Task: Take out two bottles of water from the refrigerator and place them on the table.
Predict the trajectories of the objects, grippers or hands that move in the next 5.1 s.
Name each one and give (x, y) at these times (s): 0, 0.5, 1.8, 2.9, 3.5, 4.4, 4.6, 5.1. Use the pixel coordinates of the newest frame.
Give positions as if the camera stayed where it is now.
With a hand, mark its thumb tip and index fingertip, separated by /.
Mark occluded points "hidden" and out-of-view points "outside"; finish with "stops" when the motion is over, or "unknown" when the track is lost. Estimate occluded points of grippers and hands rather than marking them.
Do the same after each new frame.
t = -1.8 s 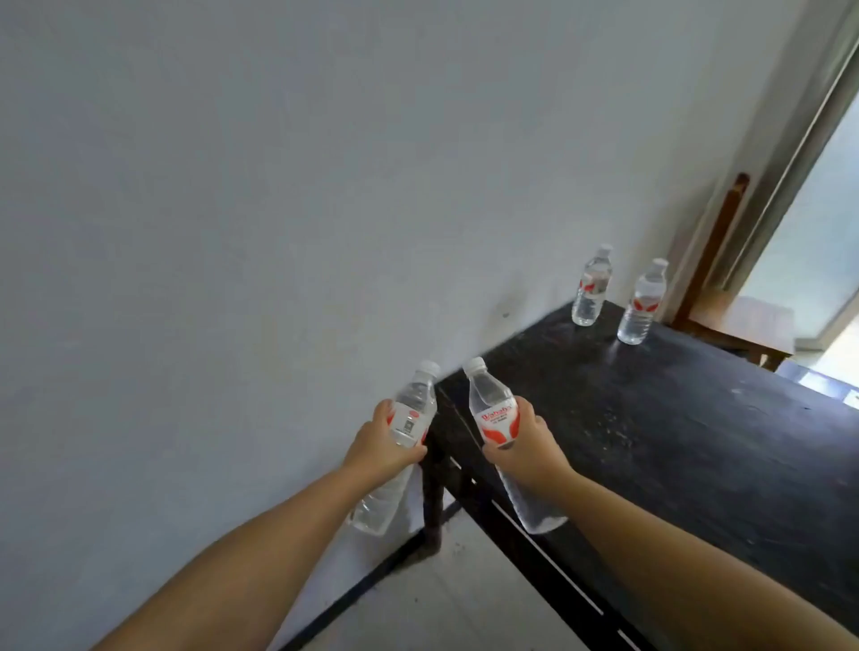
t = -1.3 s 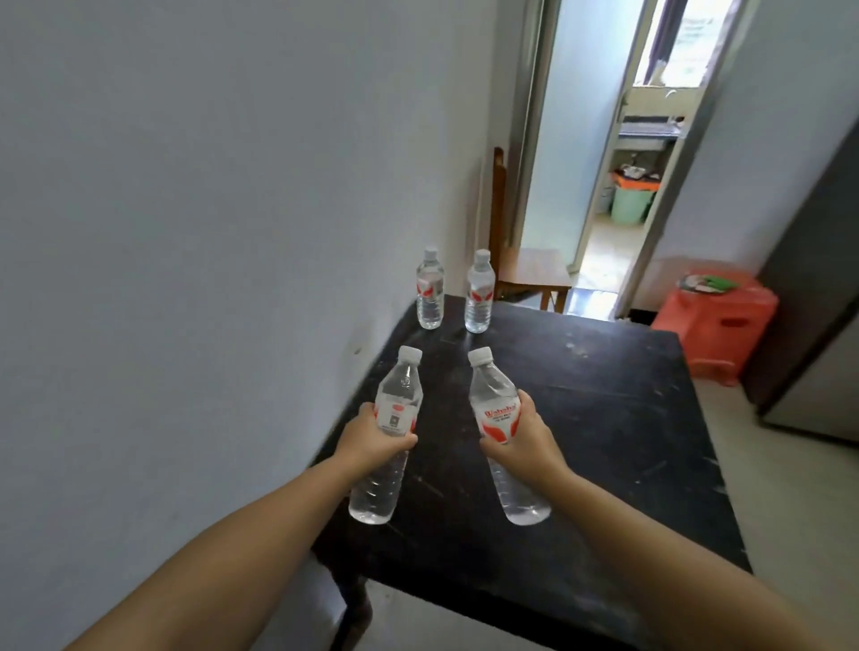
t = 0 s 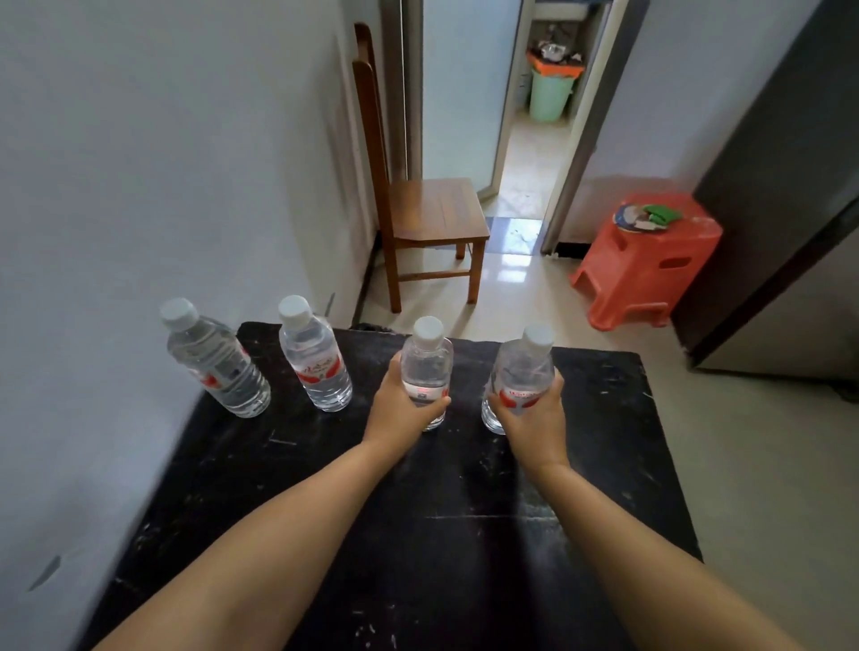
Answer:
left hand: (449, 400)/(418, 351) (371, 449)/(346, 377) unknown
right hand: (489, 395)/(538, 360) (508, 433)/(573, 397) unknown

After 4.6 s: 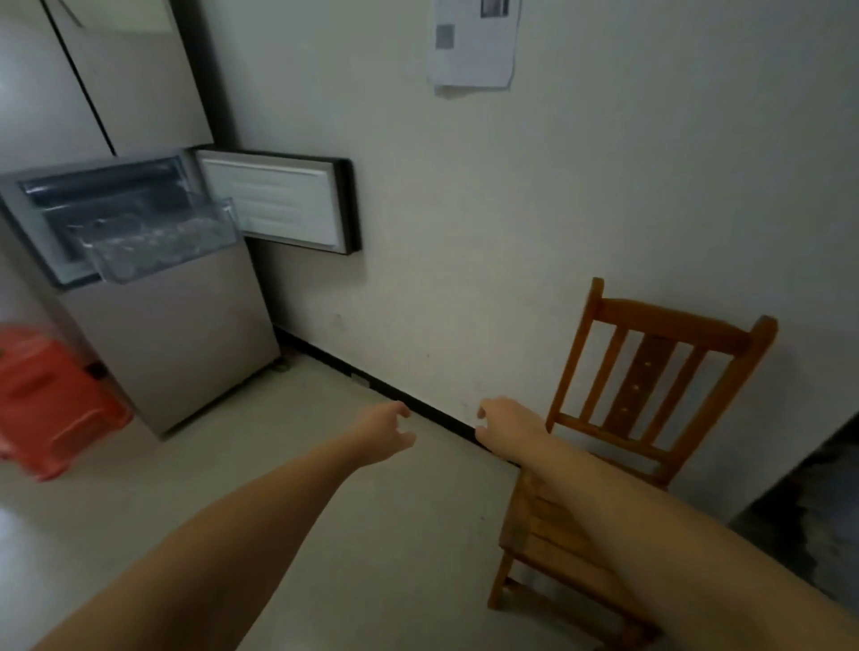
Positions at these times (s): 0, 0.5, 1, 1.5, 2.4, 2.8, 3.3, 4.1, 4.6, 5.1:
clear water bottle with red and white label: hidden hidden hidden (138, 233) (138, 233) (138, 233) (149, 233) (155, 239) (155, 240) (155, 215)
clear water bottle with red and white label: hidden hidden hidden (161, 224) (161, 224) (161, 224) (167, 222) (177, 230) (178, 232) (179, 204)
left hand: (415, 436)/(406, 416) (315, 342)/(308, 333) (269, 277)/(260, 273) (200, 231)/(192, 228) (147, 209)/(141, 214) (152, 219)/(145, 224) (154, 220)/(144, 225) (163, 213)/(148, 230) (161, 215)/(151, 225) (149, 186)/(161, 201)
right hand: (478, 424)/(483, 417) (364, 326)/(366, 322) (307, 265)/(309, 266) (235, 225)/(239, 227) (169, 201)/(174, 203) (151, 212)/(155, 217) (153, 209)/(159, 218) (159, 210)/(174, 222) (161, 215)/(173, 223) (163, 182)/(163, 197)

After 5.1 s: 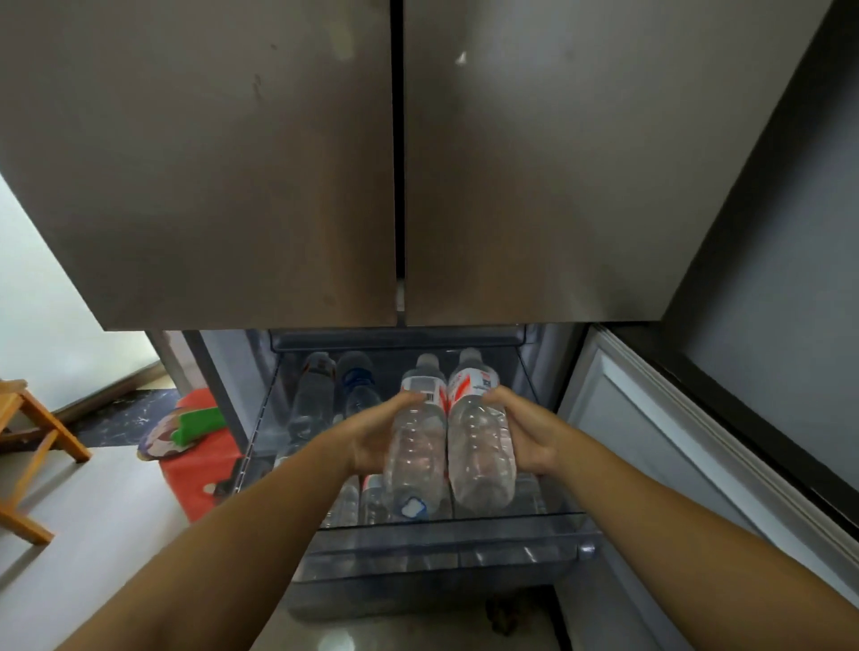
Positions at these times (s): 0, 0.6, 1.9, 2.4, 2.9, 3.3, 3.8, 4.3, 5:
clear water bottle with red and white label: (419, 438) (446, 511) hidden hidden hidden hidden hidden hidden hidden
clear water bottle with red and white label: (478, 432) (549, 577) hidden hidden hidden hidden hidden hidden hidden
left hand: (432, 401)/(444, 424) (475, 527)/(464, 480) unknown
right hand: (468, 401)/(453, 412) (491, 548)/(558, 520) unknown

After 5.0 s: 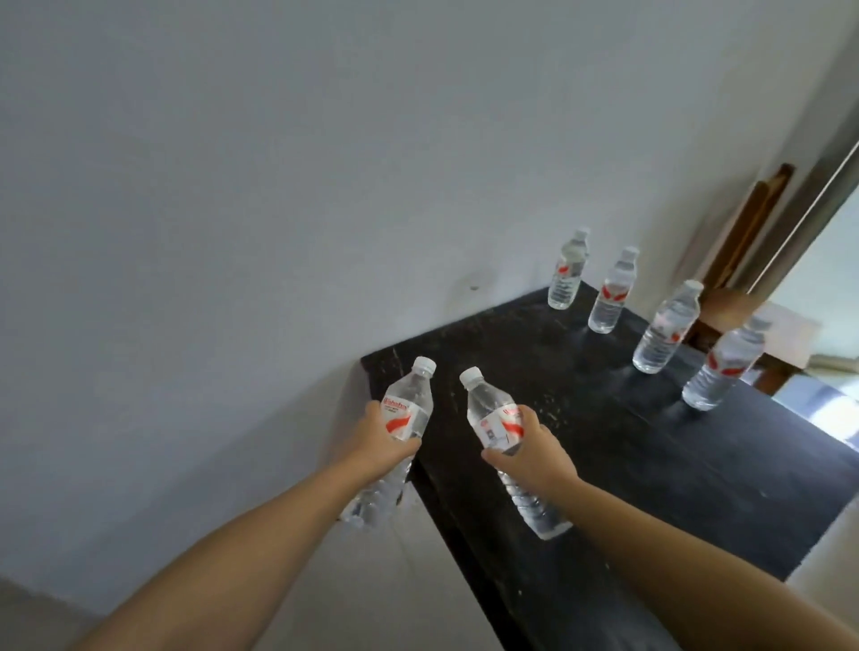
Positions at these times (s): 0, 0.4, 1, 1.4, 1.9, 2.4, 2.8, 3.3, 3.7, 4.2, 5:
clear water bottle with red and white label: (393, 440) (442, 350) (505, 294) (538, 285) (535, 292) (537, 292) (537, 292) (537, 292) hidden hidden hidden
clear water bottle with red and white label: (510, 451) (530, 380) (564, 336) (582, 320) (582, 321) (581, 320) (581, 320) (581, 320) hidden hidden hidden
left hand: (422, 437)/(392, 411) (462, 352)/(446, 331) (514, 301)/(508, 283) (544, 294)/(541, 279) (536, 303)/(531, 284) (497, 304)/(499, 293) (433, 315)/(436, 314) (315, 379)/(316, 380) (135, 500)/(129, 499) outside unknown
right hand: (482, 449)/(512, 410) (504, 366)/(541, 359) (544, 325)/(579, 328) (565, 310)/(600, 311) (558, 318)/(598, 326) (531, 330)/(531, 334) (470, 318)/(472, 322) (366, 361)/(366, 365) (207, 429)/(208, 427) outside unknown

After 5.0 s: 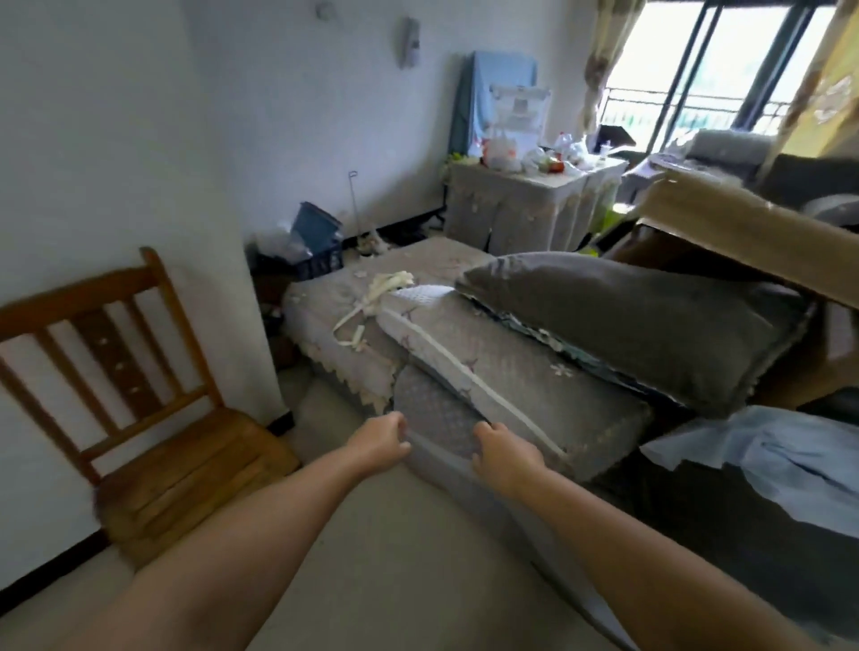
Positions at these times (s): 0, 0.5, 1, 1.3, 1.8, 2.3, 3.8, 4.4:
left hand: (410, 442)/(404, 429) (194, 445)/(189, 439) outside outside unknown
right hand: (475, 452)/(479, 429) (244, 407)/(242, 401) outside outside outside unknown

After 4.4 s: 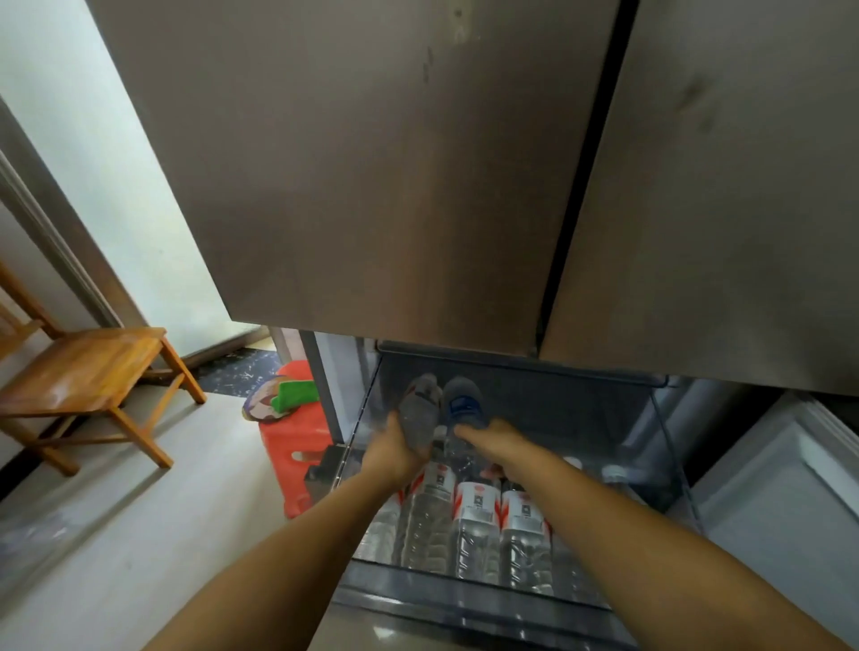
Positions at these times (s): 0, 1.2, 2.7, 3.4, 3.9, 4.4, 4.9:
clear water bottle with red and white label: (417, 419) (452, 480) outside hidden hidden hidden hidden
clear water bottle with blue label: (466, 421) (513, 496) hidden hidden hidden hidden hidden
left hand: (434, 440)/(408, 416) (491, 486)/(428, 418) outside unknown
right hand: (456, 429)/(473, 433) (482, 502)/(528, 466) unknown

